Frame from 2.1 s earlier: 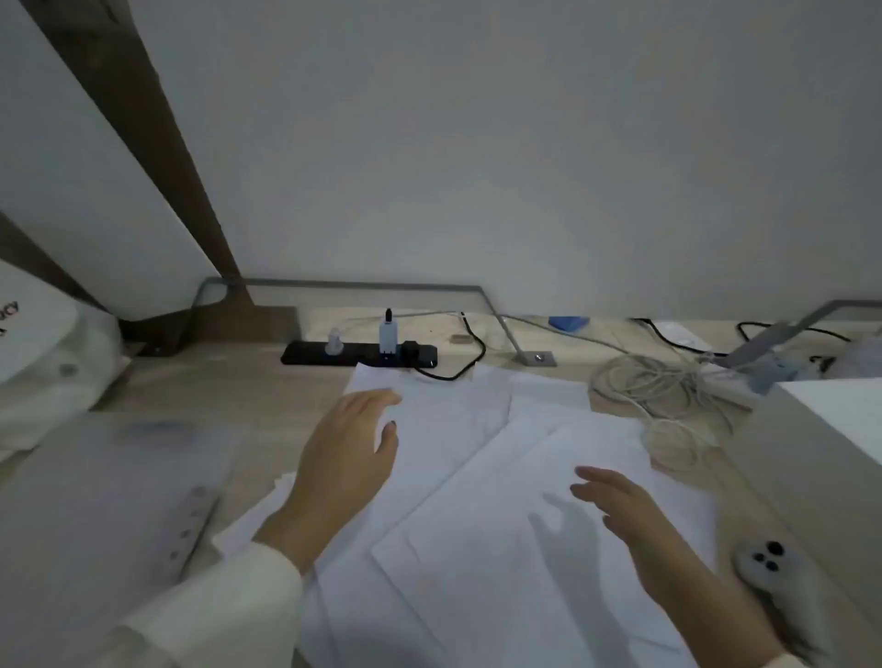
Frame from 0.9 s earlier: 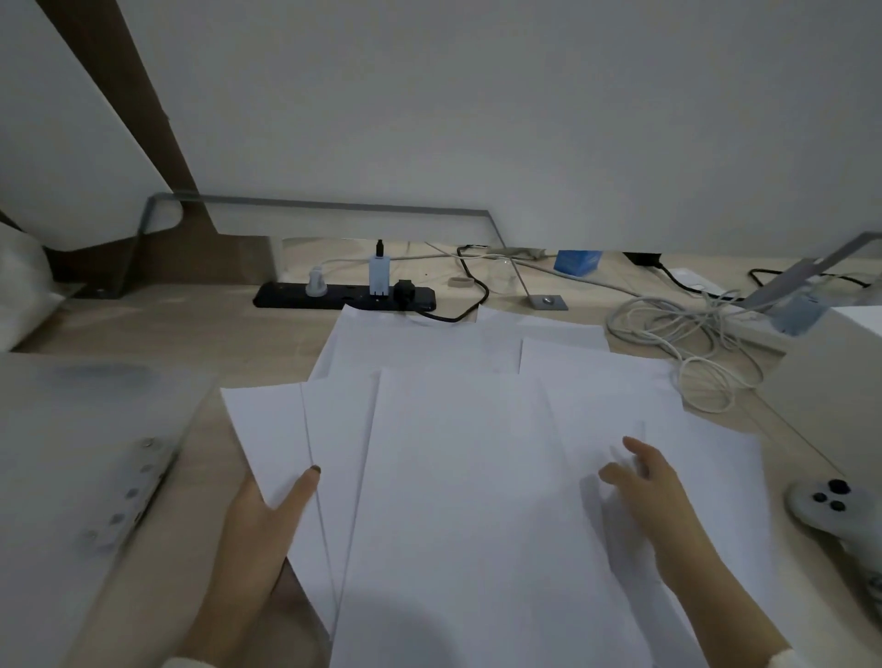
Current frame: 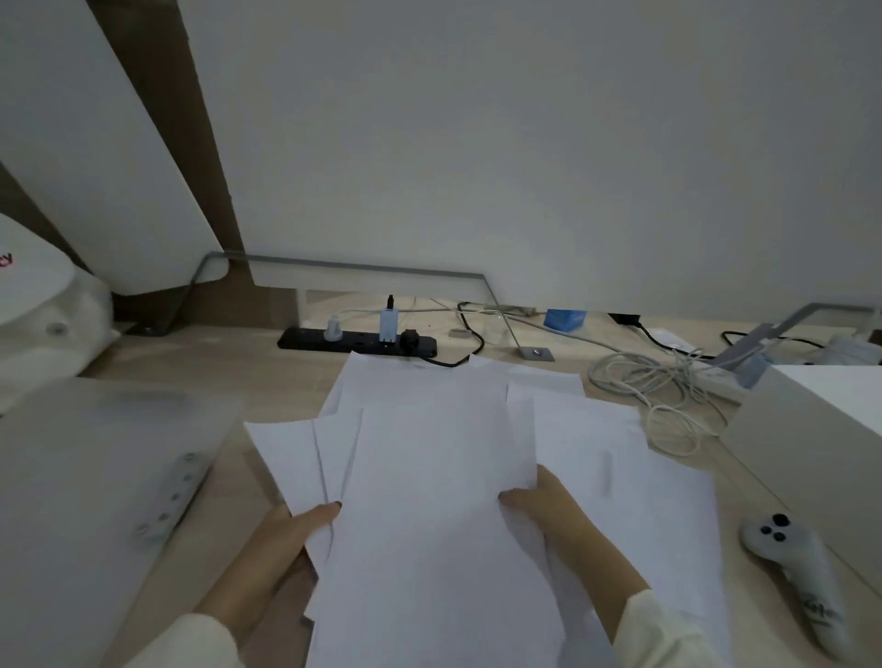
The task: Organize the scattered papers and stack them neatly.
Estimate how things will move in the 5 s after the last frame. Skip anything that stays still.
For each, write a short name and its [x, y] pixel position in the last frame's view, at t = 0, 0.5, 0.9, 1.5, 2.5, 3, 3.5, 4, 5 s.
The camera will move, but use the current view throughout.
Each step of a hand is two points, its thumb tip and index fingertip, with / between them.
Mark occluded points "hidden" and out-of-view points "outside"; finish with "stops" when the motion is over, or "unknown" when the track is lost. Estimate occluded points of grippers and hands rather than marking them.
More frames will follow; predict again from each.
bunch of white paper sheets: [430, 530] [427, 490] [427, 418] [436, 390] [462, 391] [464, 405] [468, 407] [473, 410] [511, 470]
left hand: [342, 507]/[346, 506] [342, 508]/[345, 496] [358, 432]/[347, 399] [365, 367]/[355, 350] [405, 349]/[388, 339] [395, 360]/[377, 354] [418, 407]/[396, 398] [399, 388]/[386, 382] [413, 411]/[425, 399]
right hand: [503, 497]/[511, 474] [504, 508]/[487, 477] [508, 444]/[499, 406] [515, 370]/[510, 335] [654, 245]/[607, 247] [575, 344]/[545, 333] [594, 409]/[542, 406] [617, 423]/[541, 404] [586, 426]/[571, 430]

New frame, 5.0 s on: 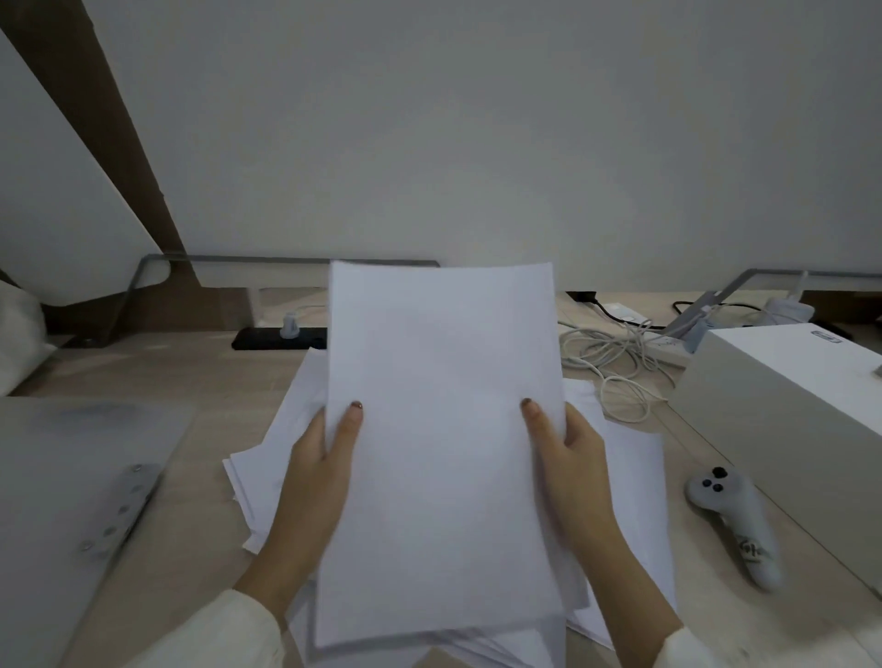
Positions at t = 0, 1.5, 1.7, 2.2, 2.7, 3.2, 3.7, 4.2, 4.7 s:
bunch of white paper sheets: [444, 448] [586, 567] stops
bunch of white paper sheets: [475, 645] [365, 527] [354, 539] [349, 531] [346, 519] [339, 535] [338, 527] [311, 526] [325, 542]
left hand: [358, 399]/[369, 387] [285, 536]/[250, 511] [284, 553]/[295, 521] [310, 562]/[316, 510] [306, 532]/[312, 501] [262, 518]/[266, 499] [250, 511]/[253, 498] [204, 490]/[219, 480] [189, 498]/[207, 492]
right hand: [530, 401]/[518, 405] [394, 624]/[387, 541] [412, 623]/[389, 552] [419, 526]/[394, 504] [393, 483]/[389, 467] [434, 469]/[463, 434] [428, 447]/[450, 453] [437, 458]/[426, 453] [491, 449]/[479, 455]

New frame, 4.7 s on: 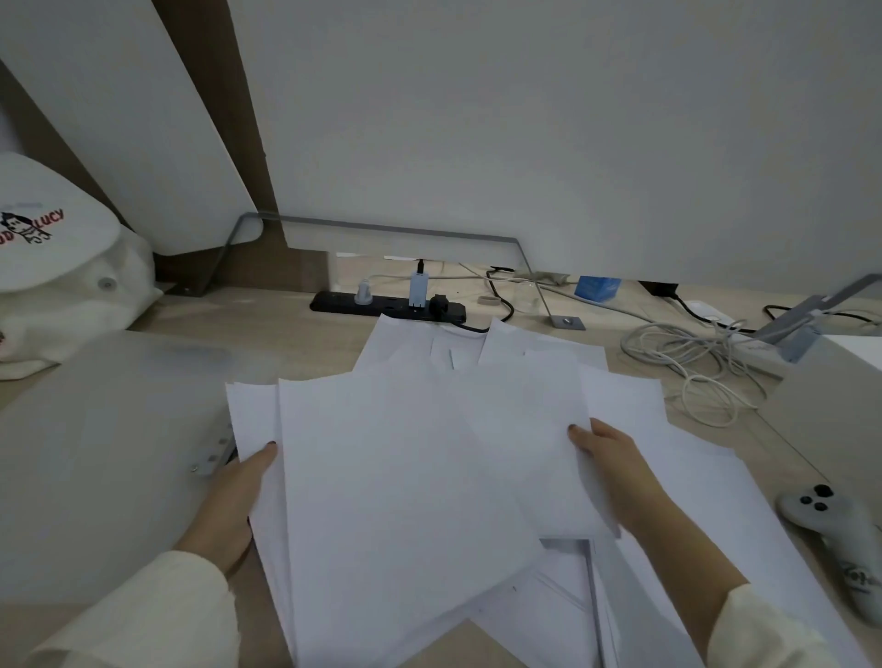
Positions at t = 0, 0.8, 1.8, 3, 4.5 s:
bunch of white paper sheets: [407, 496] [381, 523] [427, 390] [535, 454] [709, 610]
left hand: [281, 438]/[293, 436] [311, 485]/[318, 476] [343, 357]/[343, 333] [436, 400]/[446, 384] [653, 601]/[615, 528]
right hand: [569, 432]/[554, 436] [473, 552]/[454, 552] [518, 357]/[516, 327] [645, 429]/[621, 420] [825, 618]/[817, 605]

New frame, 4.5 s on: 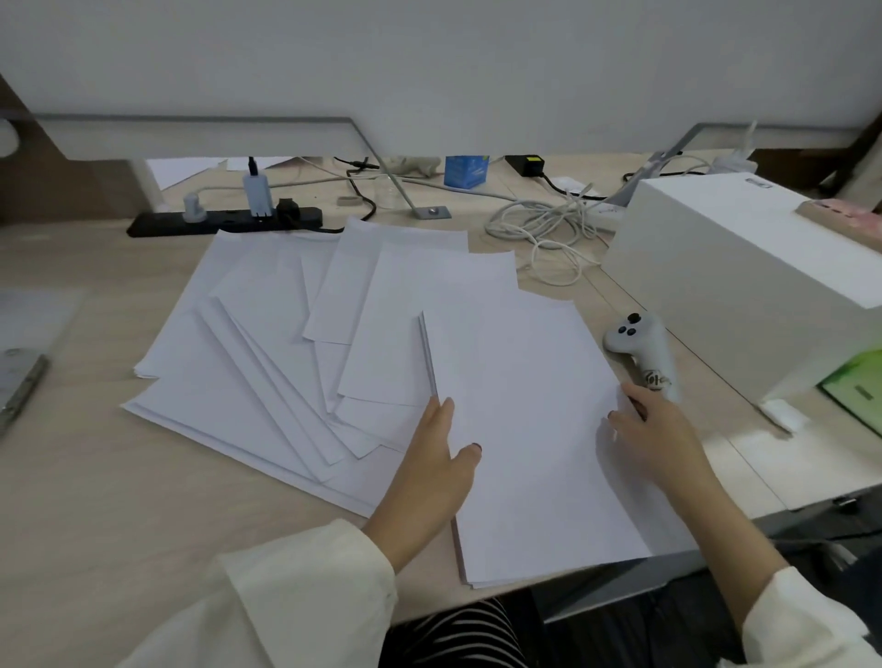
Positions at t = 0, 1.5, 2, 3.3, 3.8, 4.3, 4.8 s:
bunch of white paper sheets: [531, 434] [493, 356] stops
bunch of white paper sheets: [372, 337] [342, 308] [376, 336] [247, 372] [251, 373] [268, 354] [240, 362]
left hand: [474, 436]/[448, 386] [287, 344]/[301, 341] [382, 380]/[370, 370] [131, 417]/[133, 381] [105, 396]/[143, 395] [92, 344]/[126, 339] [151, 351]/[169, 347]
right hand: [620, 417]/[620, 409] [341, 385]/[350, 344] [413, 375]/[434, 334] [388, 363]/[401, 356] [349, 363]/[366, 352] [349, 309]/[350, 305] [309, 303]/[307, 276]

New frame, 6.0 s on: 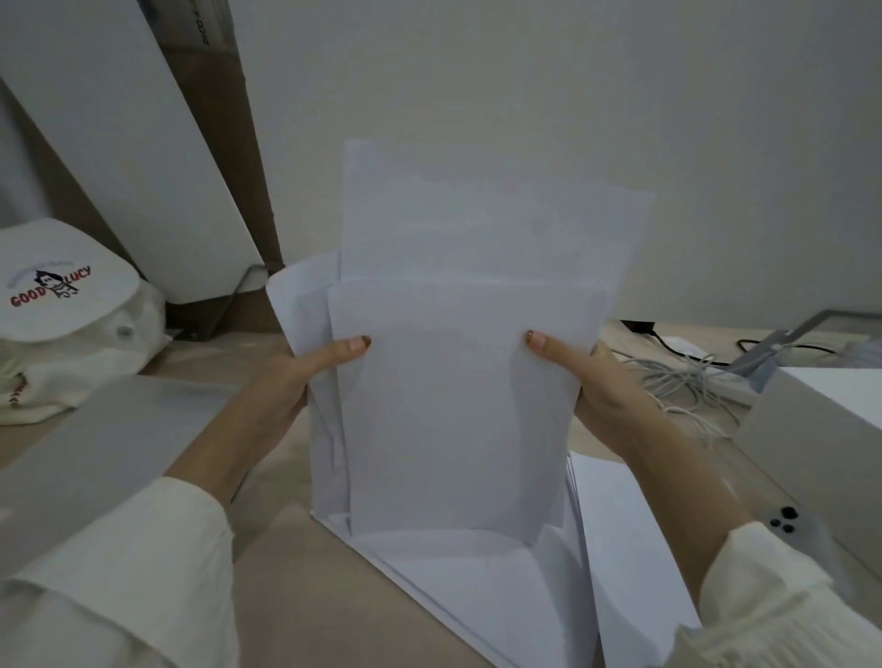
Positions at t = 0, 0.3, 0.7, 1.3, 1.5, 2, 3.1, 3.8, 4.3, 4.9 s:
bunch of white paper sheets: [455, 386] [455, 383] [459, 396] [453, 412] [460, 403] [438, 407] [667, 611] [661, 612] [705, 547] [705, 547]
bunch of white paper sheets: [482, 585] [482, 585] [482, 585] [482, 585] [482, 585] [482, 585] [482, 585] [482, 585] [482, 585] [443, 483]
left hand: [365, 351]/[369, 311] [408, 362]/[391, 339] [423, 376]/[401, 365] [397, 375]/[381, 374] [400, 390]/[393, 387] [341, 403]/[346, 419] [600, 555]/[603, 551] [634, 623]/[609, 570] [524, 520]/[510, 477] [379, 509]/[339, 512]
right hand: [533, 337]/[516, 318] [520, 356]/[503, 337] [507, 378]/[504, 359] [541, 394]/[519, 389] [524, 410]/[511, 400] [514, 433]/[501, 428] [787, 594]/[775, 577] [780, 623]/[785, 609] [676, 544]/[675, 500] [479, 490]/[500, 445]

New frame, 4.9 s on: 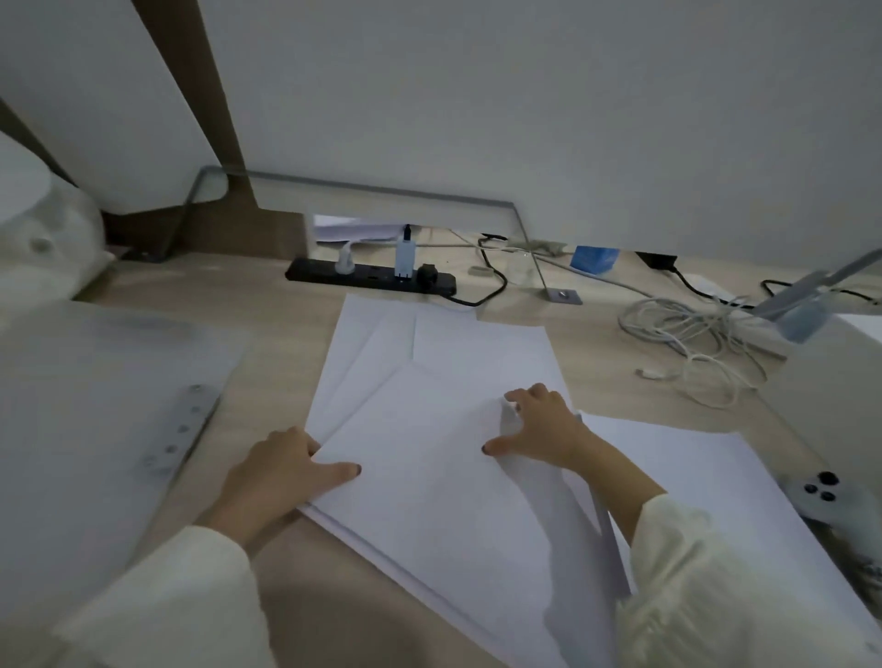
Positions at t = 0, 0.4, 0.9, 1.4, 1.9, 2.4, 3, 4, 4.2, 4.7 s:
bunch of white paper sheets: [448, 468] [441, 451] [452, 395] [422, 399] [383, 359] [430, 344] [506, 427] [798, 641] [800, 639] [830, 585]
left hand: [364, 465]/[318, 465] [344, 431]/[354, 421] [351, 344]/[325, 330] [364, 375]/[355, 386] [334, 368]/[324, 332] [325, 303]/[298, 273] [381, 385]/[372, 369] [632, 505]/[623, 497] [669, 534]/[644, 517] [596, 450]/[611, 424]
right hand: [479, 444]/[503, 393] [481, 427]/[513, 421] [564, 386]/[562, 377] [492, 387]/[508, 357] [473, 347]/[490, 346] [550, 327]/[521, 311] [553, 398]/[536, 379] [828, 560]/[808, 541] [827, 561]/[809, 539] [761, 482]/[705, 462]

